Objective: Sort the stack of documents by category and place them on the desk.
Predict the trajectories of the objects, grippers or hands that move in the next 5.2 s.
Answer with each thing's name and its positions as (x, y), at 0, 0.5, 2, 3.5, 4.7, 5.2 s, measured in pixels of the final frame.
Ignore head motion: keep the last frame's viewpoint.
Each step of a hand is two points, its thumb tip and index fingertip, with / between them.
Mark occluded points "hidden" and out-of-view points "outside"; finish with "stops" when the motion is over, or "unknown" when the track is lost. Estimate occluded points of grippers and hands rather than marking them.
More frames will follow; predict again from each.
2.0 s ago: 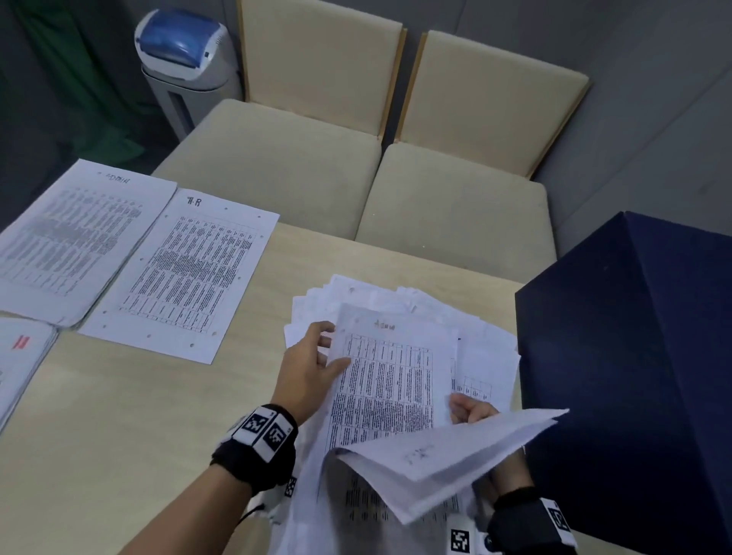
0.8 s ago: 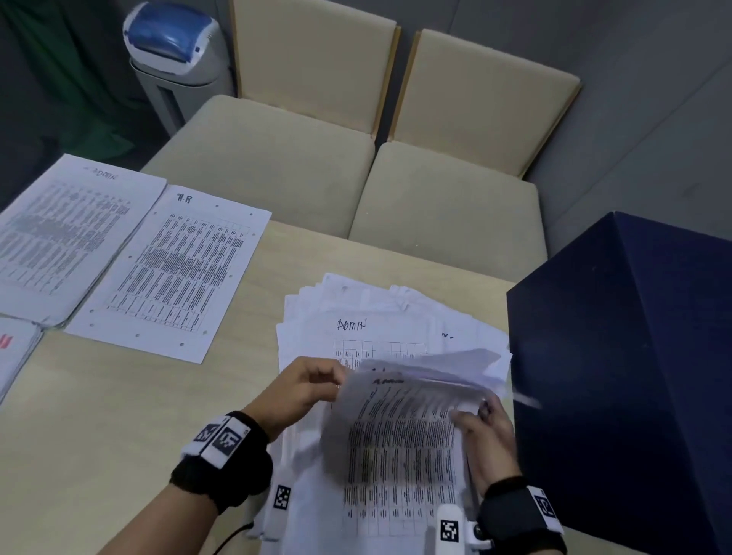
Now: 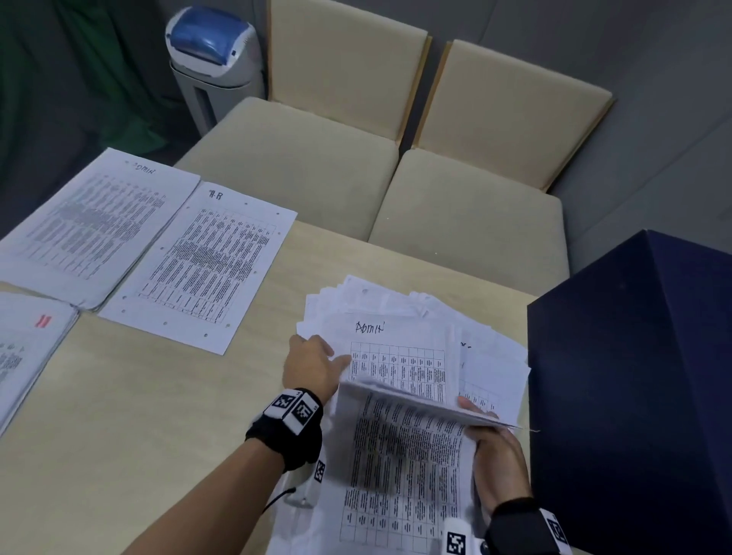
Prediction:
bunch of sheets labeled Admin: (403, 460) (405, 461) (403, 451) (393, 445) (418, 367) (344, 315)
left hand: (348, 354)/(326, 351) (328, 347)/(311, 359) (331, 321)/(320, 310) (365, 315)/(367, 346) (372, 377)/(365, 350) (273, 339)/(273, 326)
right hand: (468, 434)/(460, 407) (469, 437)/(462, 412) (457, 423)/(469, 401) (438, 396)/(446, 401) (420, 397)/(439, 380) (396, 353)/(401, 338)

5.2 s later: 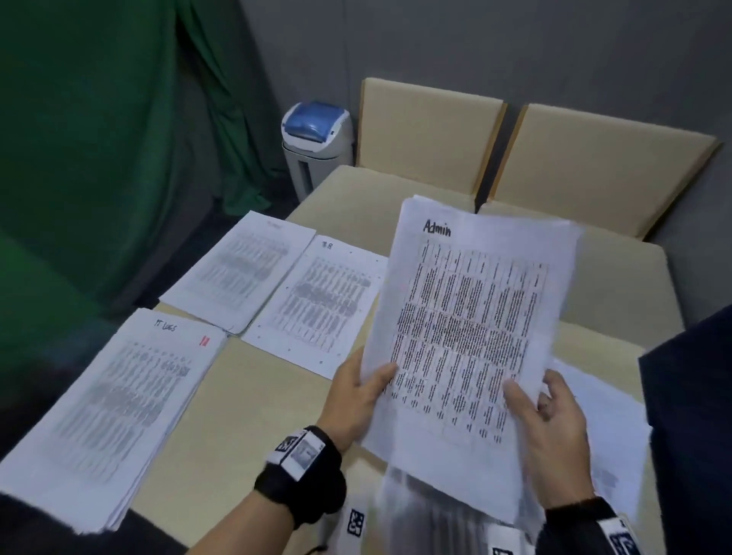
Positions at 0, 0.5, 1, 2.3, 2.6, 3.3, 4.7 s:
bunch of sheets labeled Admin: (463, 343) (226, 270) stops
thin bunch of sheets labeled HR: (440, 526) (440, 526) (440, 526) (487, 493) (503, 498) (476, 497) (331, 303)
left hand: (395, 363)/(392, 353) (165, 279)/(164, 274) (182, 280)/(181, 268) (429, 416)/(418, 415) (430, 423)/(422, 430) (409, 403)/(413, 408) (298, 291)/(287, 288)
right hand: (511, 384)/(516, 369) (397, 460)/(415, 450) (384, 451)/(396, 445) (520, 449)/(544, 460) (564, 472)/(591, 522) (551, 473)/(530, 441) (520, 465)/(562, 469)

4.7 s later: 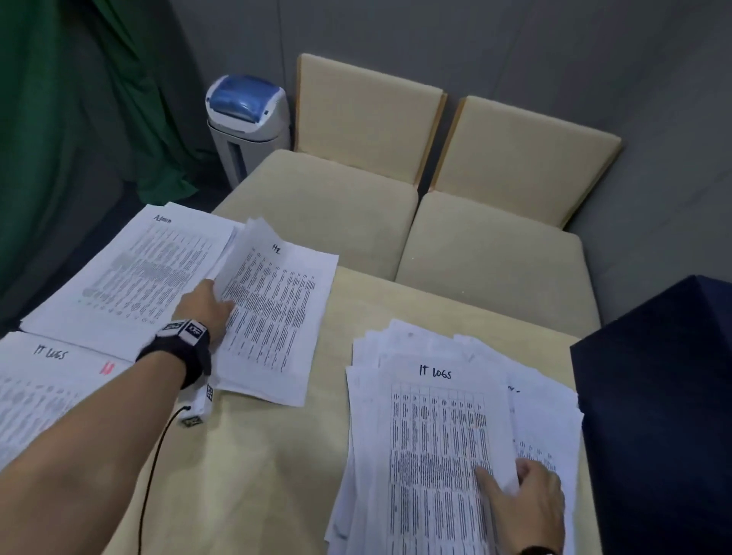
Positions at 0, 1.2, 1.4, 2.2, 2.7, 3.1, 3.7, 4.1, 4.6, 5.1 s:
bunch of sheets labeled IT Logs: (438, 463) (456, 500) (455, 493) (462, 498) (456, 450) (467, 453) (459, 459) (454, 463) (453, 489) (443, 513)
left hand: (230, 301)/(216, 298) (418, 354)/(403, 365) (411, 374)/(397, 383) (421, 361)/(400, 397) (416, 398)/(398, 425) (412, 398)/(409, 413) (405, 387)/(426, 406) (401, 388)/(421, 412) (390, 401)/(409, 412) (397, 403)/(427, 424)
right hand: (473, 470)/(511, 468) (530, 505)/(528, 502) (521, 487)/(512, 456) (513, 454)/(518, 451) (531, 448)/(530, 432) (538, 456)/(544, 446) (519, 423)/(526, 410) (515, 417)/(518, 399) (523, 476)/(516, 465) (508, 487)/(519, 447)

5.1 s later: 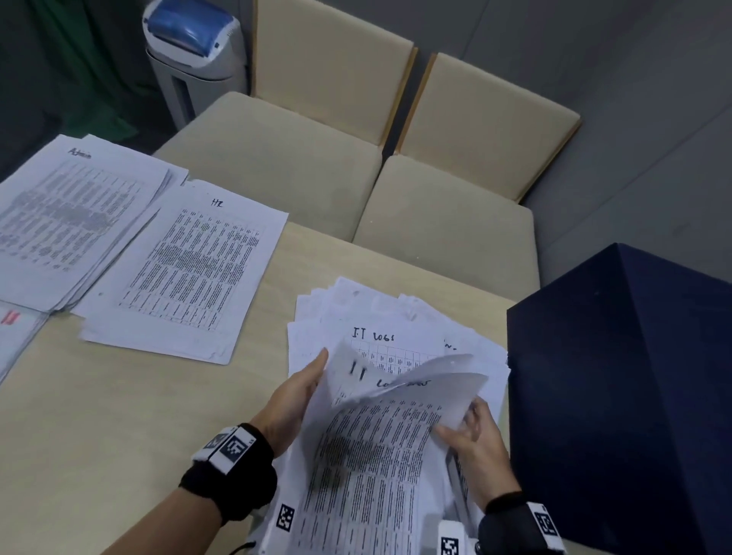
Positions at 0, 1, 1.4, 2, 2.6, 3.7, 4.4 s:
bunch of sheets labeled IT Logs: (372, 458) (378, 463) (390, 449) (389, 459) (385, 451) (397, 452) (394, 443)
left hand: (332, 356)/(360, 377) (341, 328)/(338, 316) (374, 352)/(370, 361) (340, 313)/(340, 301) (360, 322)/(357, 325) (350, 348)/(346, 340) (367, 415)/(364, 398)
right hand: (431, 432)/(448, 399) (447, 433)/(448, 435) (453, 424)/(455, 431) (451, 430)/(454, 428) (457, 433)/(461, 437) (471, 433)/(478, 431) (452, 414)/(456, 391)

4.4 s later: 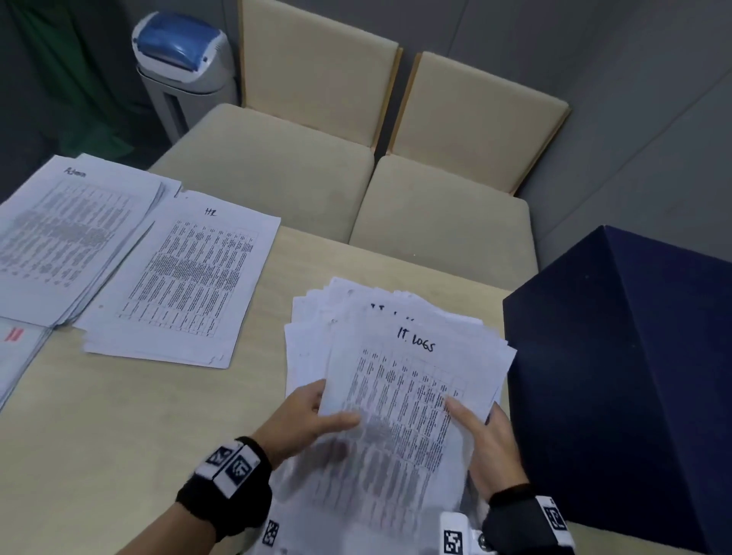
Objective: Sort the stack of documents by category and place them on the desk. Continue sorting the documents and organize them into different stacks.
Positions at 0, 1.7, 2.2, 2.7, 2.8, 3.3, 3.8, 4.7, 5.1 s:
bunch of sheets labeled IT Logs: (391, 435) hidden hidden outside stops
bunch of sheets labeled H.R.: hidden (327, 404) (327, 404) (327, 404) (327, 404) (379, 452) (410, 444) (424, 472) (420, 486)

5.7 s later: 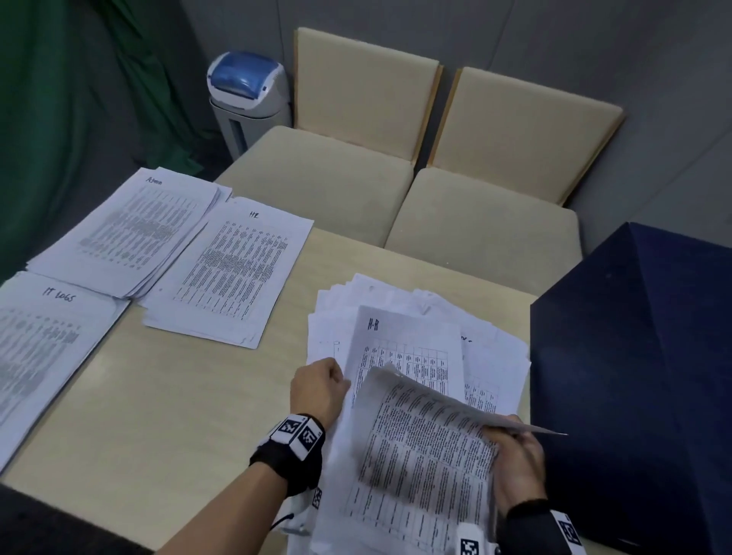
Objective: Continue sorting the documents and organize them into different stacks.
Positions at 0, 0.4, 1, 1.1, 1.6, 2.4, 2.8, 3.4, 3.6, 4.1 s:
bunch of sheets labeled H.R.: (417, 460) (411, 448) (406, 424) (414, 424) (413, 428) (409, 426) (413, 426) (408, 424) (408, 424) (422, 419)
left hand: (343, 380)/(339, 384) (345, 366)/(341, 378) (342, 365)/(344, 371) (337, 370)/(339, 369) (333, 363)/(317, 356) (358, 339)/(333, 367) (371, 346)/(350, 363) (363, 318)/(367, 324) (379, 315)/(362, 322) (389, 299)/(391, 337)
right hand: (479, 437)/(483, 426) (470, 418)/(464, 390) (459, 397)/(463, 389) (457, 394)/(464, 383) (468, 396)/(473, 384) (466, 389)/(470, 374) (466, 383)/(473, 369) (471, 391)/(475, 376) (475, 387)/(481, 373) (481, 380)/(493, 400)

